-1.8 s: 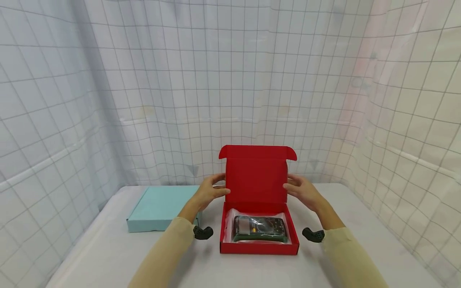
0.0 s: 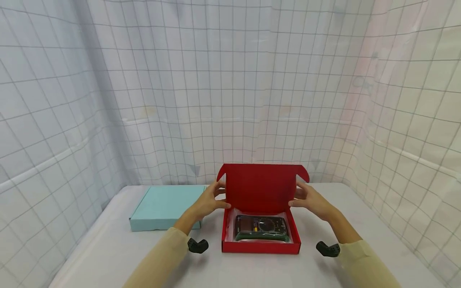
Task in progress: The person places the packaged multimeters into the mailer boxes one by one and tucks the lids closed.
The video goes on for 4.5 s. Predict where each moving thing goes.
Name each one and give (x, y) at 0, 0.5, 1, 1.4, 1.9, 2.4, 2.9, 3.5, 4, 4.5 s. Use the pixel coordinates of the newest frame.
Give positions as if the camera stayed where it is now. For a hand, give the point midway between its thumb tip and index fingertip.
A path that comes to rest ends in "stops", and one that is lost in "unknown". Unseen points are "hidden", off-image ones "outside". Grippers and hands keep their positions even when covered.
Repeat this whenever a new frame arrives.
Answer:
red mailer box: (261, 208) (261, 209) (262, 211) (261, 210) (262, 212) (261, 215) (261, 215) (260, 218) (260, 219) (260, 223)
left hand: (223, 196) (223, 197) (223, 200) (221, 199) (219, 199) (219, 206) (219, 208) (218, 212) stops
right hand: (279, 191) (280, 194) (281, 201) (281, 202) (285, 206) (285, 212) (285, 215) stops

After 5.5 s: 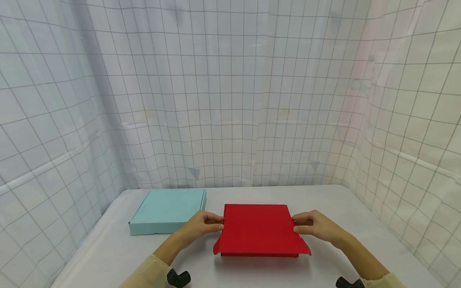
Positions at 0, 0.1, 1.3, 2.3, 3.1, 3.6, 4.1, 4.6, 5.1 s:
left hand: (217, 222) (217, 223) (211, 231) (214, 249) (215, 249) (214, 250) (214, 249) (218, 241) (224, 247)
right hand: (285, 222) (284, 223) (265, 232) (265, 233) unknown

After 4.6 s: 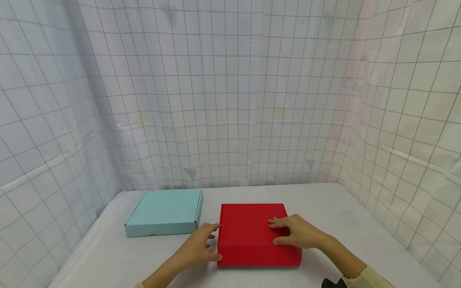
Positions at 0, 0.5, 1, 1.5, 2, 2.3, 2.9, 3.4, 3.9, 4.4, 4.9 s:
right hand: (262, 233) (263, 233) (273, 235) (286, 241) (291, 258) (289, 258) (289, 256) (290, 257) (290, 259) (284, 244) (283, 243)

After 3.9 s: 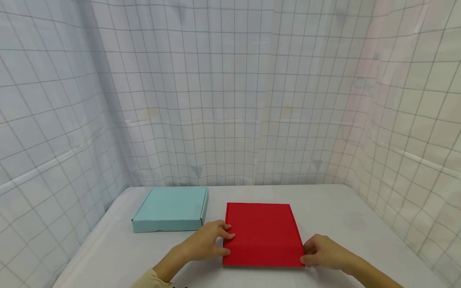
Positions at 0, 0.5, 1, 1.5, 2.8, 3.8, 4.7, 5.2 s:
red mailer box: (263, 234) (263, 234) (262, 234) (262, 233) (262, 231) (262, 229) (259, 214) (258, 208)
left hand: (226, 244) (226, 245) (225, 245) (225, 244) (225, 243) (225, 241) (227, 224) (226, 218)
right hand: (294, 260) (289, 244) (287, 243) (287, 244) (286, 243) (286, 242) (281, 223) (278, 216)

